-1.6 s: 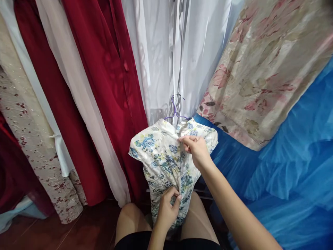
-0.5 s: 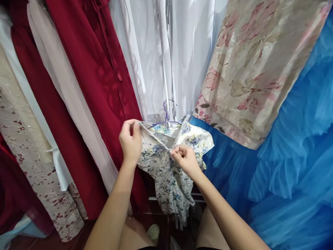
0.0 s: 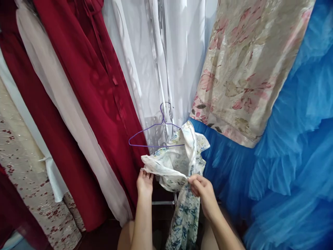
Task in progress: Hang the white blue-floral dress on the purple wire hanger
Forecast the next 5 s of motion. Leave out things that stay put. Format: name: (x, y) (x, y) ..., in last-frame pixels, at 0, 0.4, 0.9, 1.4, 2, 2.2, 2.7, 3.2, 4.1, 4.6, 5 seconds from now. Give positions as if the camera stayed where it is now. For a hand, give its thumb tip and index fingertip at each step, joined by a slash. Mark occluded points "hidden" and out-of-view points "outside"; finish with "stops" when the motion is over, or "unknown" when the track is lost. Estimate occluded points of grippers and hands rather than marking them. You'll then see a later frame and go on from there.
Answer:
white blue-floral dress: (185, 177) (190, 220) (203, 234) (192, 175) (177, 169) (176, 167) (184, 168) (158, 210) (177, 189) (172, 190) (170, 186)
purple wire hanger: (163, 133) (163, 133) (163, 133) (163, 133) (163, 133) (161, 129) (167, 124) (132, 157) (161, 141) (172, 134) (172, 134)
left hand: (143, 167)/(144, 170) (180, 191)/(183, 194) (190, 220)/(192, 224) (167, 173)/(164, 181) (131, 150)/(136, 148) (137, 135)/(140, 133) (147, 137)/(147, 136) (139, 146)/(134, 137) unknown
right hand: (191, 180)/(192, 186) (199, 190)/(191, 190) (208, 211)/(203, 202) (200, 128)/(200, 129) (190, 131)/(190, 133) (189, 132)/(188, 135) (204, 128)/(204, 130) (179, 215)/(157, 156) (208, 148)/(209, 128) (201, 156)/(200, 133) (178, 190)/(177, 203)

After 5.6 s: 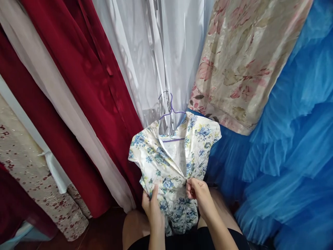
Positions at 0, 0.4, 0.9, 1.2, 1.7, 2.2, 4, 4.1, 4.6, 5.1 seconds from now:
white blue-floral dress: (175, 179) (178, 169) (179, 166) (178, 168) (178, 170) (176, 166) (194, 166) (201, 164) (207, 193) (204, 212)
left hand: (160, 185)/(154, 181) (180, 187)/(172, 179) (183, 189)/(184, 184) (180, 190)/(182, 194) (178, 192)/(180, 192) (182, 187)/(183, 190) (158, 166)/(162, 167) (177, 176)/(183, 180) (191, 189)/(193, 178) (197, 237)/(196, 231)
right hand: (188, 179)/(189, 191) (183, 188)/(186, 201) (183, 185)/(185, 200) (180, 184)/(180, 198) (178, 190)/(182, 199) (173, 138)/(179, 147) unknown

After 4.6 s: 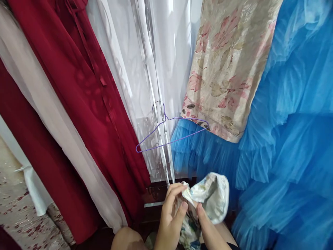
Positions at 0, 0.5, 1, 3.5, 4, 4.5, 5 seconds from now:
white blue-floral dress: (200, 205) (198, 226) (174, 187) hidden hidden (167, 185) (165, 177)
purple wire hanger: (169, 130) (169, 130) (169, 130) hidden hidden (161, 132) (161, 132)
left hand: (184, 202)/(186, 189) outside/(192, 249) (134, 179)/(141, 175) unknown
right hand: (196, 202)/(179, 200) (207, 238)/(213, 235) (188, 155)/(187, 152) (196, 208)/(178, 171) (200, 213)/(188, 207) (188, 207)/(183, 212) (174, 189)/(175, 194)

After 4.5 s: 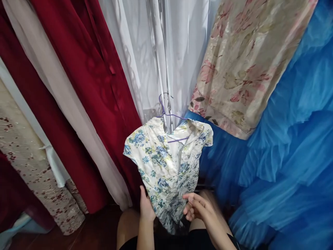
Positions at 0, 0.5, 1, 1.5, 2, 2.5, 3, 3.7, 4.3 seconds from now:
white blue-floral dress: (169, 174) (168, 166) (163, 170) (168, 168) (169, 168) (169, 165) (167, 161) (167, 164) (181, 160)
left hand: (144, 182)/(160, 176) (167, 191)/(167, 182) (148, 183)/(141, 180) (173, 187)/(173, 187) (179, 188)/(180, 190) (181, 189)/(181, 190) (178, 192)/(179, 194) (156, 125)/(157, 126) unknown
right hand: (188, 195)/(183, 199) (176, 178)/(177, 183) (173, 183)/(175, 191) (170, 186)/(173, 194) (178, 182)/(180, 195) (175, 170)/(177, 179) (170, 127)/(172, 134) (167, 139)/(171, 144) (181, 163)/(182, 168)

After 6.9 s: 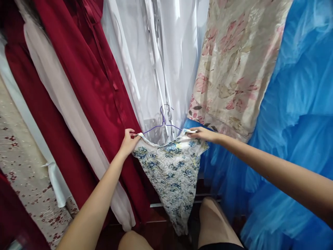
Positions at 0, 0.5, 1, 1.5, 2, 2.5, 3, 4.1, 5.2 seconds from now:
white blue-floral dress: (174, 174) (183, 168) (180, 174) (147, 211) (144, 214) (174, 182) (173, 179) (179, 181) (176, 174)
purple wire hanger: (163, 132) (170, 124) (166, 121) (125, 163) (140, 167) (158, 146) (168, 135) (172, 125) (172, 125)
left hand: (140, 135)/(136, 132) (150, 135)/(152, 136) (146, 132)/(146, 138) (131, 142)/(137, 150) (166, 139)/(171, 140) unknown
right hand: (188, 136)/(190, 136) (201, 125)/(201, 126) (205, 111)/(202, 110) (190, 223)/(161, 201) (180, 189)/(170, 158) (200, 148)/(200, 138) (194, 149)/(188, 134) (181, 187)/(187, 198) (178, 143)/(177, 147)

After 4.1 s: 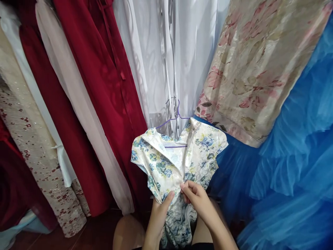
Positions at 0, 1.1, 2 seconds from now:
white blue-floral dress: (178, 177) (175, 170) (182, 168)
left hand: (174, 191)/(170, 181) (179, 199)/(180, 207) (174, 134)/(175, 133)
right hand: (179, 183)/(184, 195) (182, 138)/(180, 143) (179, 134)/(180, 139)

